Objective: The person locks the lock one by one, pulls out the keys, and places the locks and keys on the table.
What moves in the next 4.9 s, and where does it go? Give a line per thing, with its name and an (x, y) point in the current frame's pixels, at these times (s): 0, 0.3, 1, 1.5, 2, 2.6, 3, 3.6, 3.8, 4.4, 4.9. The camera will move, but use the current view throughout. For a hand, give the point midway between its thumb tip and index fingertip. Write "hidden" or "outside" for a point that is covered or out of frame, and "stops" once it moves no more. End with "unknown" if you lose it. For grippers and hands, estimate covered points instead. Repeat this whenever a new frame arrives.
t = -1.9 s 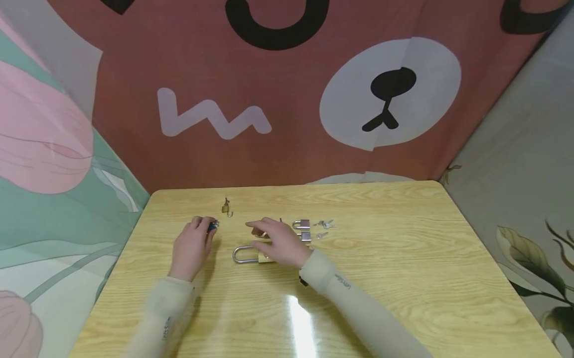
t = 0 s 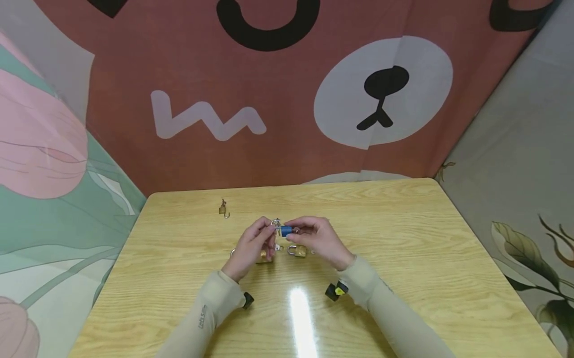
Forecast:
blue padlock: (285, 231) (289, 233) (290, 232) (290, 231) (290, 228) (292, 229) (295, 230) (291, 228) (293, 229) (295, 233) (298, 233)
silver key for blue padlock: (296, 230) hidden hidden hidden hidden hidden hidden (322, 222) (327, 223) (343, 232) (346, 231)
left hand: (277, 230) (280, 232) (282, 236) (285, 236) (287, 233) (293, 232) (295, 233) (292, 231) (295, 233) stops
right hand: (289, 230) (290, 228) (293, 233) (291, 235) (292, 225) (293, 224) (298, 221) (324, 211) (331, 216) (345, 225) (348, 230)

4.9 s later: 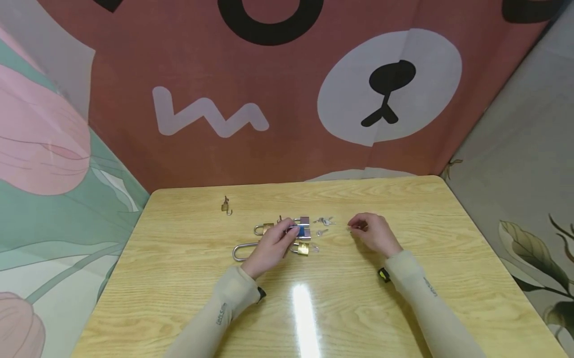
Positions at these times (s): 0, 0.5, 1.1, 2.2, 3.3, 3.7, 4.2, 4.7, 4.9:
blue padlock: (300, 232) (301, 232) (307, 236) (339, 227) (341, 238) stops
left hand: (300, 235) (301, 235) (308, 238) (330, 233) (338, 249) (338, 249) (308, 226) (238, 206) (234, 210)
right hand: (352, 228) (353, 228) (320, 233) (341, 229) (342, 239) (343, 239) (336, 224) (291, 206) (270, 207)

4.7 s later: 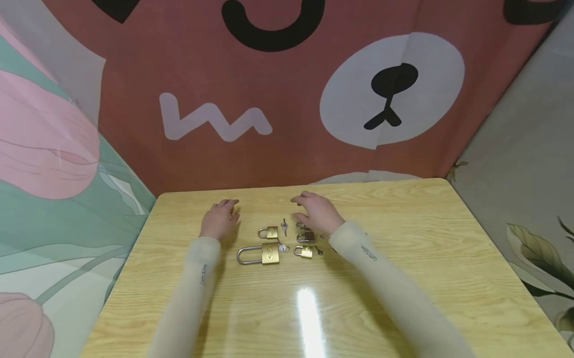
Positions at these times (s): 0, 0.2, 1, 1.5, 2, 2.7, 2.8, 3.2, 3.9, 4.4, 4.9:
tiny brass padlock: (231, 210) (232, 210) (246, 214) (257, 217) (293, 224) (305, 237) (305, 237) (307, 236) (314, 227) stops
small key for brass padlock: (230, 202) (231, 202) hidden hidden hidden (312, 236) (312, 236) (314, 236) (321, 226) hidden hidden
left hand: (242, 209) (239, 213) (238, 225) (262, 219) (294, 226) (310, 238) (310, 238) (311, 237) (307, 239) stops
right hand: (295, 209) (273, 210) (257, 219) (272, 209) (297, 223) (312, 237) (312, 236) (312, 236) (318, 230) stops

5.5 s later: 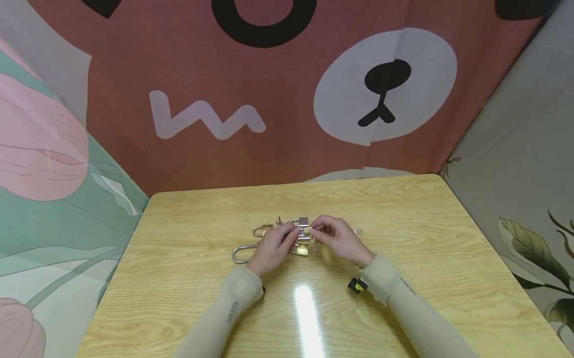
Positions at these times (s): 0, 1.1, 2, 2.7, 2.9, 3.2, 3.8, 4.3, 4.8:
tiny brass padlock: (307, 230) (306, 234) (305, 237) (303, 235) (304, 236) (305, 237) (310, 239) (317, 243) (326, 241)
small key for brass padlock: hidden hidden hidden (345, 232) (348, 239) (352, 248) hidden hidden hidden
left hand: (301, 237) (303, 238) (310, 240) (305, 241) (307, 242) (309, 243) (315, 245) (323, 246) (324, 247)
right hand: (311, 232) (309, 236) (310, 237) (344, 236) (350, 243) (353, 249) (348, 242) (322, 240) (330, 239)

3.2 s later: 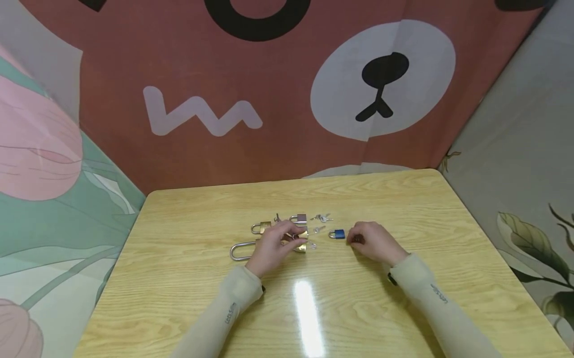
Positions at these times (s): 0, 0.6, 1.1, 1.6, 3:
tiny brass padlock: (303, 235) (308, 236) (315, 240) (324, 238) (341, 248)
left hand: (307, 240) (312, 242) (320, 243) (322, 244) (338, 260)
right hand: (351, 246) (346, 239) (320, 237) (328, 236) (344, 251)

